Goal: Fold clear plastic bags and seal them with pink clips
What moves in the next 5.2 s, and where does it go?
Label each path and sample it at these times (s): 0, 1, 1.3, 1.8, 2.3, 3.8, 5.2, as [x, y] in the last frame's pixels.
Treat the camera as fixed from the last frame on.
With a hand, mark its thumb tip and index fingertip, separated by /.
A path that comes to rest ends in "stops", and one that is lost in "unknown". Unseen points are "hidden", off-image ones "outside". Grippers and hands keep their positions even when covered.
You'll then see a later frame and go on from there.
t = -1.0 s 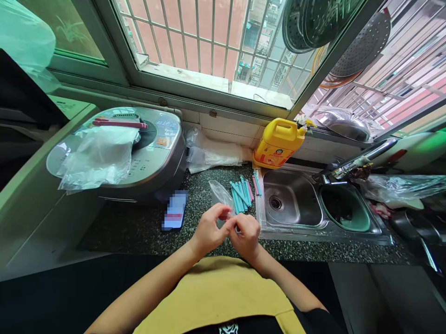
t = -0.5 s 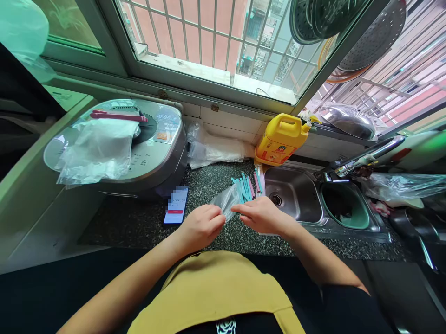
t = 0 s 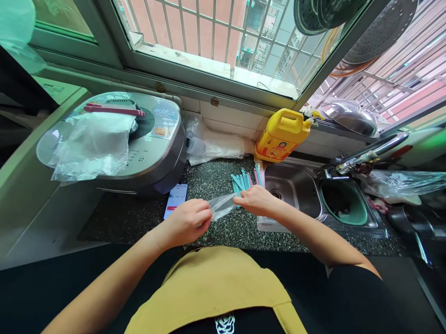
clear plastic bag: [222, 206] [212, 222] [210, 216] [220, 197] [226, 210] [228, 215] [216, 209]
left hand: [210, 215]/[208, 223] [190, 227]/[193, 230] [183, 216]/[186, 210] [228, 207]/[217, 195] [227, 213]/[220, 200] [207, 215]/[204, 200] [214, 209]/[211, 204]
right hand: [242, 200]/[239, 202] [224, 224]/[221, 216] [229, 212]/[229, 214] [232, 210]/[232, 212] [238, 209]/[235, 211] [246, 216]/[247, 222] [228, 200]/[230, 205]

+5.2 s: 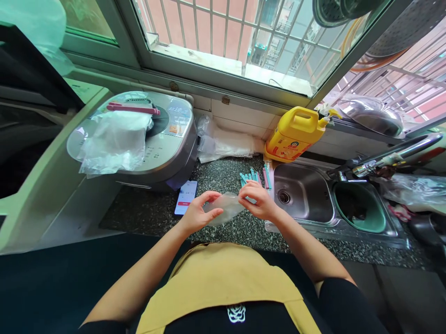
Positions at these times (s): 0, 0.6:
left hand: [224, 207]/[221, 202] [232, 209]/[230, 210]

